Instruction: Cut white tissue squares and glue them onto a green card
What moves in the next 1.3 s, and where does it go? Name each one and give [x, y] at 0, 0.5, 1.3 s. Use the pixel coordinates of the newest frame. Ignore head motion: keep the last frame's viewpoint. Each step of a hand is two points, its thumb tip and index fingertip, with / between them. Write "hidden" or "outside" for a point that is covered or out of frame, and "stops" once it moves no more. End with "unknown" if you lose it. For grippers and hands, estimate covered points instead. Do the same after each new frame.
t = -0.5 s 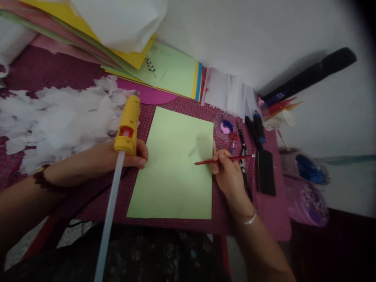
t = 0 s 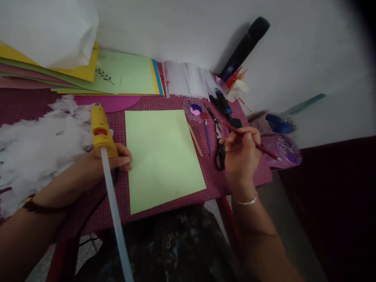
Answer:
red pencil: [250, 141] [222, 159] [237, 162]
right hand: [245, 134]/[240, 134] [220, 152]/[216, 156] [222, 158]/[220, 158]

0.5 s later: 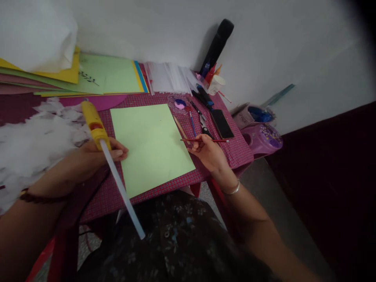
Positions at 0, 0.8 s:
red pencil: [204, 140] [215, 140]

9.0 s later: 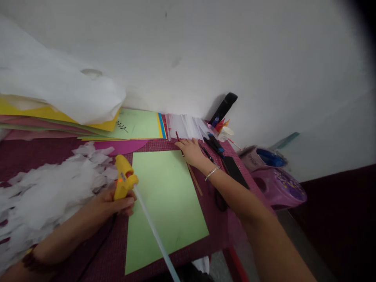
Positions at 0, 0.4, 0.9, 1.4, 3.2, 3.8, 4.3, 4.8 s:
yellow hot glue gun: [125, 176] [126, 176] [129, 178] [155, 203] [170, 169] [175, 165] [199, 166] [203, 168]
right hand: [184, 149]/[175, 145] [183, 138]/[176, 136] [174, 146]/[166, 136] [136, 245]/[137, 211] [164, 174]/[171, 177] [169, 172]/[173, 172] [202, 163]/[197, 174] [209, 166]/[202, 178]

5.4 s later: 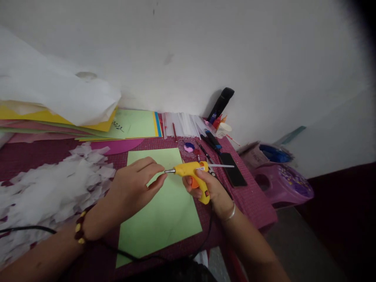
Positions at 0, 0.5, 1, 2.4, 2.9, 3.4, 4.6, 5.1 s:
yellow hot glue gun: [193, 172] [190, 172] [194, 169] [185, 178] [178, 183] [183, 180] [202, 159] [166, 146]
left hand: [162, 175]/[163, 173] [159, 174]/[162, 175] [146, 160]/[149, 164] [47, 207]/[41, 202] outside [119, 198]/[119, 201] [159, 195]/[154, 199] [147, 194]/[155, 188]
right hand: [197, 170]/[188, 184] [194, 171]/[187, 184] [196, 168]/[189, 180] [183, 178]/[179, 186] [177, 181]/[176, 194] [184, 183]/[179, 192] [197, 161]/[196, 160] [166, 136]/[164, 143]

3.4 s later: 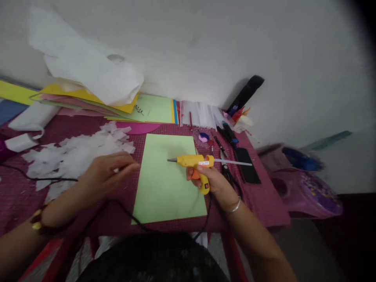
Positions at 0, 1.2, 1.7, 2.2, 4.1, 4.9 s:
yellow hot glue gun: [196, 164] [217, 148] [182, 131] hidden [172, 129] [198, 151]
left hand: [139, 167]/[137, 171] [171, 175]/[166, 178] [160, 173]/[167, 169] [155, 154]/[154, 142] [154, 150]/[154, 144] [168, 196]/[173, 193]
right hand: [197, 166]/[190, 174] [212, 149]/[210, 148] [183, 121]/[180, 129] unknown

